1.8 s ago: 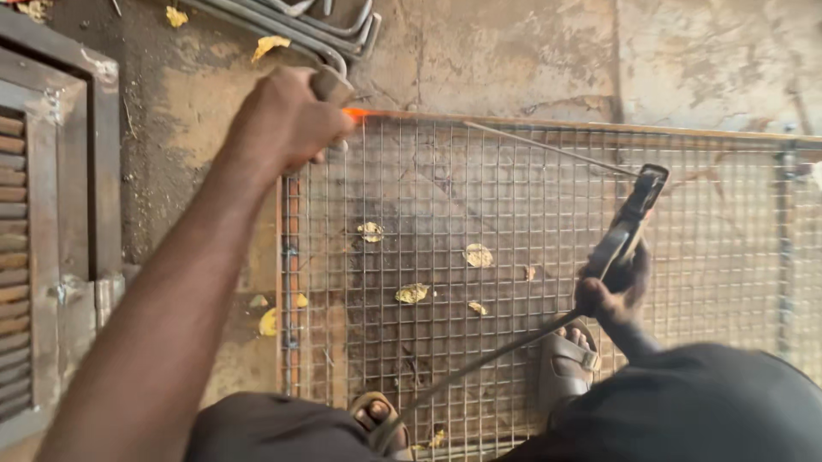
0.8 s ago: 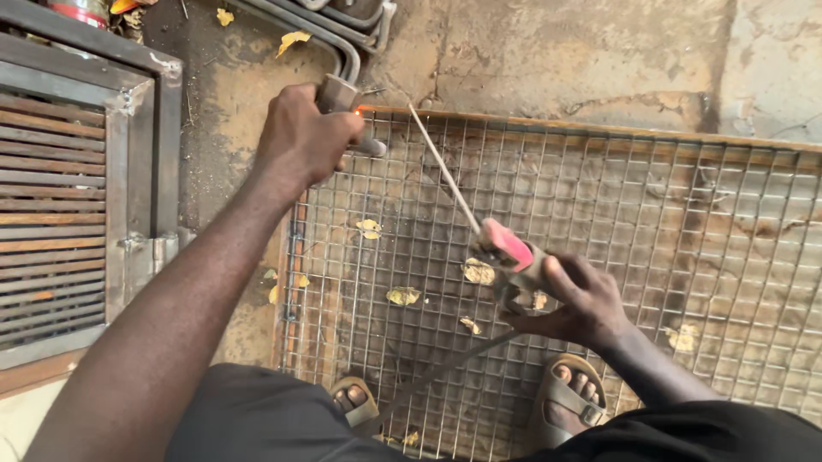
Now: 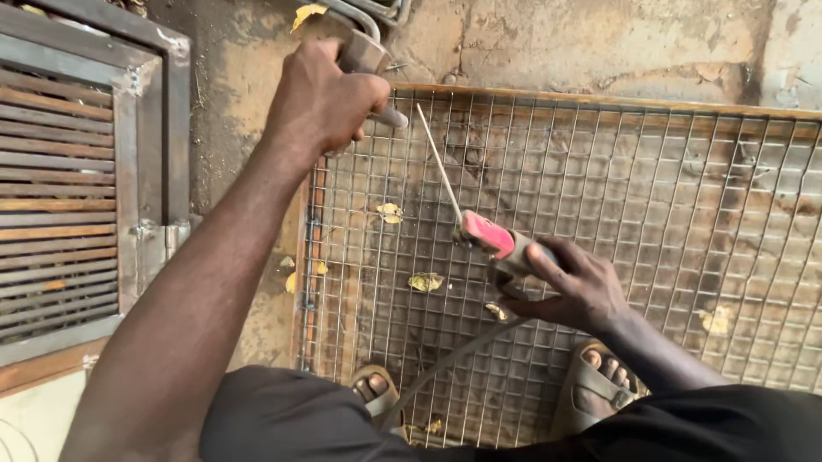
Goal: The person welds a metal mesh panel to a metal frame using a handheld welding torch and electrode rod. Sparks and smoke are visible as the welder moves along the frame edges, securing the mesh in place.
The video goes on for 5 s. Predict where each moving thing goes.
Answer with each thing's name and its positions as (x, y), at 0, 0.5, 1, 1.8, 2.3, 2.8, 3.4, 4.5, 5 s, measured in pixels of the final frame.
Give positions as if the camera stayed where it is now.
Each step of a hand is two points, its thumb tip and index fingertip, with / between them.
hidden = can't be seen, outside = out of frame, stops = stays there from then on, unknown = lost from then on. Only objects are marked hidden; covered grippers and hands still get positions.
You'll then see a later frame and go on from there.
small steel hammer: (367, 64) (378, 56) (388, 49) (388, 44) (390, 44) (394, 42) (394, 58) (475, 71) (498, 73)
red and black welding electrode holder with rod: (503, 246) (501, 245) (504, 243) (503, 242) (501, 244) (501, 246) (492, 237) (574, 264) (653, 267)
left hand: (367, 98)/(365, 88) (373, 93)/(373, 86) (383, 90)/(382, 71) (396, 68)/(383, 70) (399, 66)/(378, 69) (400, 73)/(381, 64) (395, 94)/(386, 83) (476, 103)/(467, 97) (496, 105)/(483, 99)
right hand: (510, 306)/(528, 252) (504, 299)/(519, 249) (508, 302)/(531, 246) (502, 298)/(522, 242) (502, 298)/(523, 246) (507, 301)/(523, 249) (507, 295)/(523, 242) (551, 318)/(607, 265) (583, 323)/(674, 265)

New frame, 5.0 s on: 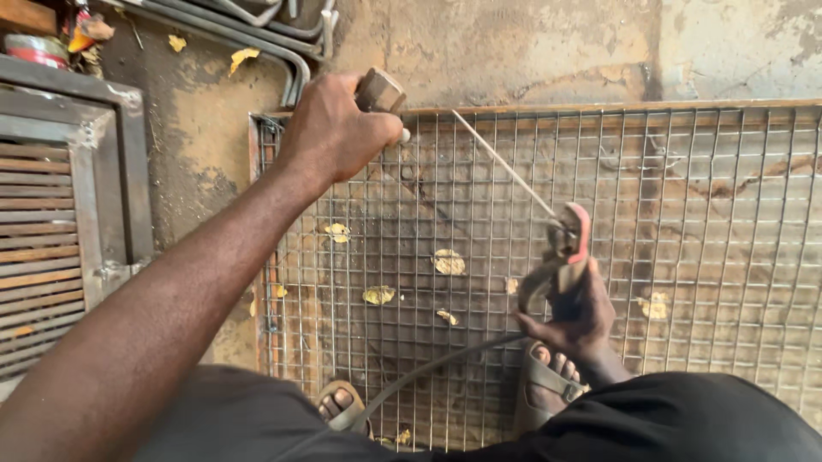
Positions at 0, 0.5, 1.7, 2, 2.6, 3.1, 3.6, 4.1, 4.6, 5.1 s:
small steel hammer: (381, 96) (406, 74) (393, 68) (394, 70) (396, 74) (401, 73) (403, 84) (478, 72) (523, 60) (529, 58)
red and black welding electrode holder with rod: (569, 257) (535, 269) (509, 267) (510, 269) (509, 259) (511, 259) (596, 261) (606, 282) (562, 275) (563, 272)
left hand: (385, 124)/(374, 120) (403, 112)/(395, 108) (403, 90)/(398, 93) (404, 98)/(397, 94) (410, 101)/(404, 86) (411, 96)/(391, 97) (411, 106)/(391, 109) (480, 107)/(466, 101) (515, 96)/(506, 90) (533, 86)/(526, 82)
right hand: (516, 317)/(583, 253) (507, 328)/(562, 270) (493, 319)/(536, 262) (496, 321)/(527, 266) (492, 317)/(533, 255) (493, 315)/(537, 255) (537, 318)/(617, 266) (544, 341)/(636, 296) (520, 331)/(600, 283) (518, 324)/(589, 274)

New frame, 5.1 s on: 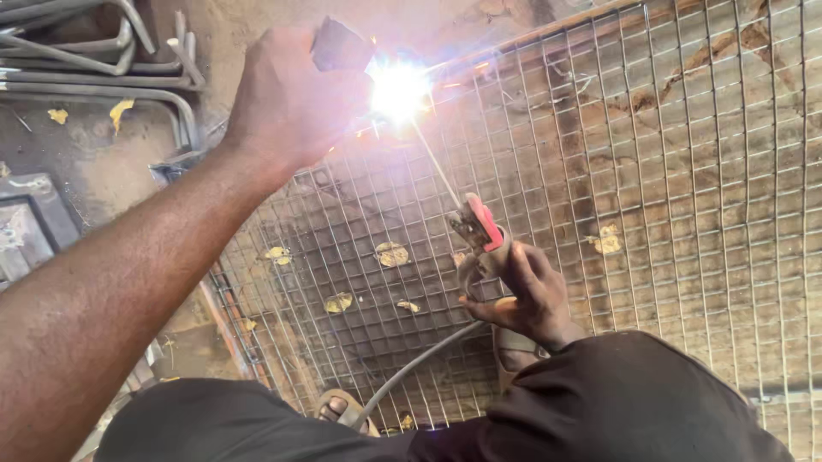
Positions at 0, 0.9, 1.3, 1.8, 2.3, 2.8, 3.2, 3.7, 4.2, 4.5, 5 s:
small steel hammer: (343, 51) (343, 49) (344, 52) (345, 70) (352, 81) (343, 84) (529, 10) (501, 34) (496, 39) (495, 39) (501, 38)
red and black welding electrode holder with rod: (492, 244) (492, 238) (491, 240) (579, 182) outside (760, 168) (666, 208) (606, 210) (597, 206) stops
left hand: (360, 80)/(355, 76) (355, 91)/(348, 81) (367, 80)/(352, 82) (356, 103)/(344, 99) (367, 106)/(354, 90) (349, 121)/(347, 107) (500, 72)/(497, 53) (483, 75)/(477, 62) (485, 81)/(477, 59) (484, 76)/(470, 64) (487, 76)/(479, 64)
right hand: (466, 305)/(511, 243) (466, 300)/(513, 242) (468, 301)/(510, 237) (519, 259)/(590, 177) (711, 7)/outside (681, 269)/(808, 158) (603, 291)/(698, 232) (580, 282)/(642, 224) (576, 284)/(631, 217) (575, 274)/(631, 217) (574, 277)/(618, 213)

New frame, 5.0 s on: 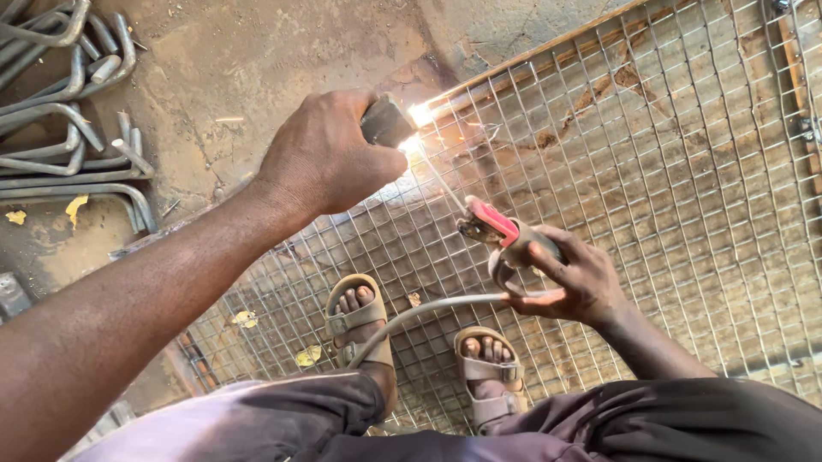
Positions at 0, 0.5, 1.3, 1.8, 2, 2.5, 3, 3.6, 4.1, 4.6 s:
small steel hammer: (388, 123) (385, 118) (387, 117) (383, 114) (381, 113) (462, 90) (480, 92) (475, 97) (475, 95) (462, 92)
red and black welding electrode holder with rod: (511, 237) (512, 234) (509, 229) (514, 233) (580, 224) (575, 205) (571, 203) (569, 201) stops
left hand: (380, 157)/(376, 144) (380, 153)/(372, 144) (384, 151)/(374, 141) (406, 151)/(376, 130) (400, 161)/(375, 139) (448, 130)/(439, 114) (461, 130)/(460, 105) (462, 129)/(454, 110) (466, 129)/(457, 108) (460, 125)/(446, 110)
right hand: (512, 302)/(527, 248) (511, 298)/(527, 245) (505, 299)/(531, 247) (510, 290)/(526, 240) (530, 289)/(598, 245) (531, 285)/(597, 224) (531, 283)/(593, 219) (528, 281)/(594, 214) stops

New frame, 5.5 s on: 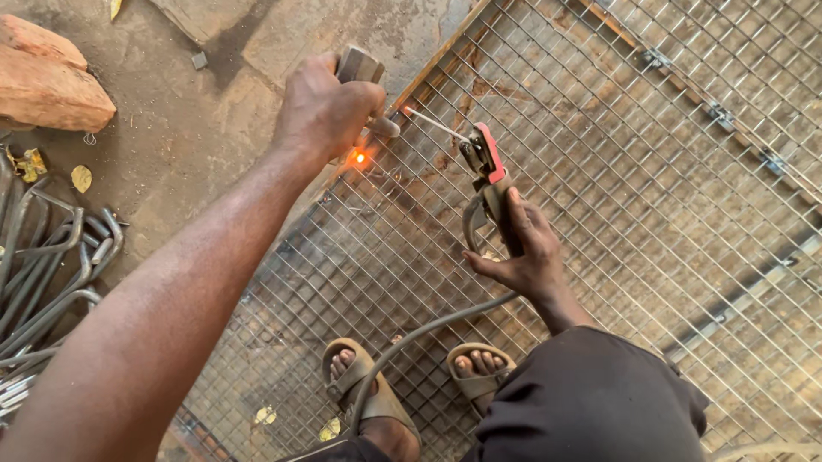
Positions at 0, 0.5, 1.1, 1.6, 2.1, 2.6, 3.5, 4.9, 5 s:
small steel hammer: (362, 77) (358, 72) (378, 73) (384, 50) (391, 23) (385, 40) (376, 34) (356, 79) (358, 81)
red and black welding electrode holder with rod: (495, 182) (493, 185) (489, 182) (488, 178) (481, 183) (508, 185) (480, 184) (565, 119) (560, 122)
left hand: (369, 98)/(364, 95) (361, 94)/(354, 93) (390, 49)/(384, 52) (399, 40)/(391, 44) (396, 37)/(387, 46) (394, 35)/(384, 56) (392, 50)/(361, 63) (381, 126)/(357, 92) (379, 122)/(363, 91)
right hand: (466, 260)/(513, 188) (468, 266)/(510, 191) (465, 267)/(506, 187) (463, 259)/(504, 183) (462, 263)/(495, 187) (468, 257)/(512, 185) (463, 263)/(499, 188) (579, 133)/(555, 119) (565, 147)/(557, 126)

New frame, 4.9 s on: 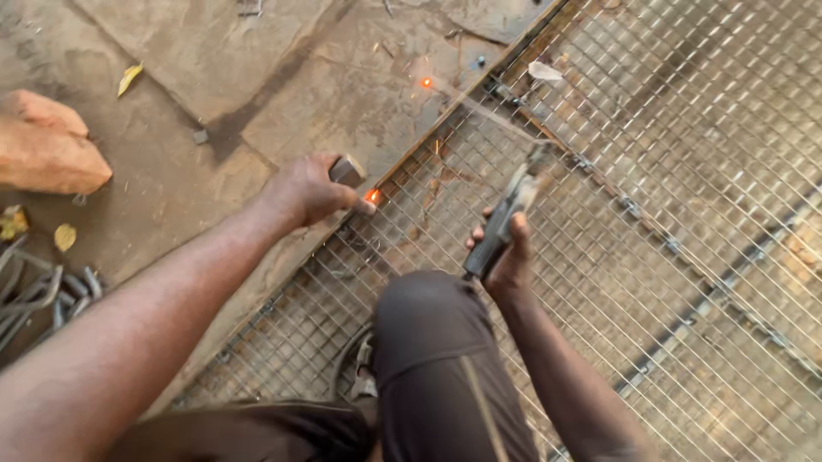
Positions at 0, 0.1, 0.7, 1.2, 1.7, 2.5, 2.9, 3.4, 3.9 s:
small steel hammer: (348, 176) (349, 177) (364, 179) (342, 135) (410, 128) (405, 133) (409, 136) stops
red and black welding electrode holder with rod: (511, 209) (508, 211) (597, 344) (708, 198) (543, 179) (525, 170) stops
left hand: (368, 214)/(347, 183) (366, 210)/(352, 183) (352, 194)/(354, 184) (351, 158)/(349, 147) (411, 148)/(411, 135) (404, 149)/(399, 135) (407, 151)/(401, 143) (424, 141)/(424, 124) (420, 140)/(419, 123)
right hand: (521, 224)/(504, 206) (511, 233)/(506, 212) (601, 344)/(581, 325) (657, 223)/(684, 185) (526, 253)/(561, 180) (513, 238)/(542, 176) (512, 244)/(540, 175) (515, 239)/(542, 174) (516, 238)/(541, 174)

